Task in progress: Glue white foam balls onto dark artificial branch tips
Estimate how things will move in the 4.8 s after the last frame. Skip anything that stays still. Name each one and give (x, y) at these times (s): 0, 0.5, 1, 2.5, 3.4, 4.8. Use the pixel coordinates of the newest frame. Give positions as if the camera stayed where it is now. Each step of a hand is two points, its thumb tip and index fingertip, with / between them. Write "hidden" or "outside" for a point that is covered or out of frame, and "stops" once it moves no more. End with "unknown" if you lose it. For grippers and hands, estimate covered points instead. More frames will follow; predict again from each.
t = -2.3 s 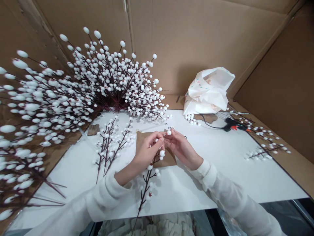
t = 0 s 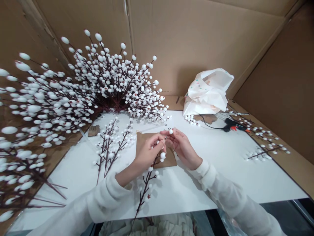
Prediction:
white foam ball: (171, 131) (167, 133) (168, 133) (167, 134) (166, 136) (169, 133)
right hand: (173, 128)/(167, 134) (171, 132)/(168, 135) (168, 133)/(168, 135) (170, 132)/(166, 137) (168, 135)/(166, 138) (171, 132)/(167, 137)

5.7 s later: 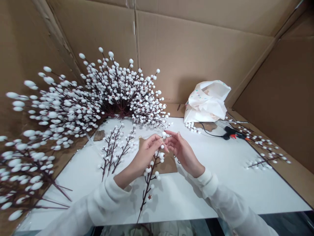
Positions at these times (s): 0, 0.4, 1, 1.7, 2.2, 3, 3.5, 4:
dark branch with white foam balls: (149, 180) (141, 170) (93, 172) (111, 152) (113, 145) stops
white foam ball: (164, 134) (154, 128) (85, 83) hidden hidden hidden hidden hidden
dark branch with white foam balls: (263, 161) (263, 161) (263, 161) (263, 161) (263, 161) (280, 149) (218, 138) (166, 137)
left hand: (163, 138)/(164, 146) (155, 134)/(153, 140) (91, 97)/(96, 111) (123, 120)/(123, 124) unknown
right hand: (177, 133)/(166, 133) (175, 134)/(170, 142) (179, 137)/(177, 142) (185, 135)/(182, 138) (253, 116)/(246, 115) (286, 154)/(282, 147) (264, 132)/(248, 123) (172, 137)/(172, 133)

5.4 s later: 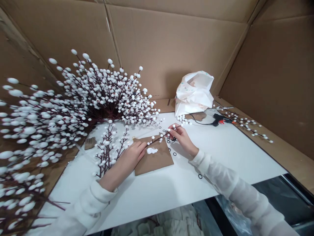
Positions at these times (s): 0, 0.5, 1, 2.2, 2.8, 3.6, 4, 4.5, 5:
dark branch with white foam balls: (162, 136) (163, 138) (163, 135) (147, 145) (148, 148) (148, 148) (147, 147) (143, 144) (143, 147)
left hand: (145, 150)/(148, 151) (148, 149)/(150, 152) (143, 146)/(147, 143) (125, 142)/(126, 144) (128, 144)/(129, 147) (128, 144)/(130, 147) (129, 143)/(129, 146) (122, 140)/(121, 144) (121, 140)/(120, 144)
right hand: (169, 130)/(169, 131) (169, 130)/(170, 131) (172, 128)/(172, 128) (162, 145)/(159, 143) (161, 148)/(160, 148) (161, 147)/(160, 148) (162, 146)/(160, 147) (163, 141)/(163, 144) (162, 148)/(163, 149)

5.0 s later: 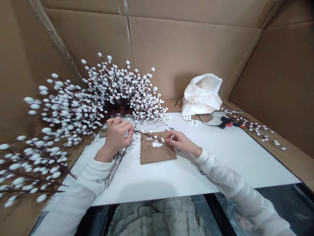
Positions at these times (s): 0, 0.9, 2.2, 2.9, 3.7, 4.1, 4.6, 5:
dark branch with white foam balls: (150, 136) (145, 129) (147, 128) (146, 125) (138, 132) (137, 133) (138, 135) (136, 130)
left hand: (131, 129)/(130, 132) (125, 124)/(127, 125) (128, 125)/(129, 128) (127, 122)/(128, 125) (118, 122)/(116, 128) (118, 122)/(116, 128) (117, 124)/(115, 128) (114, 121)/(114, 127)
right hand: (167, 140)/(167, 141) (169, 135)/(164, 136) (172, 133)/(172, 135) (171, 127)/(174, 131) (174, 132)/(177, 130) (172, 127)/(168, 127) (169, 133)/(165, 135) (189, 120)/(186, 117)

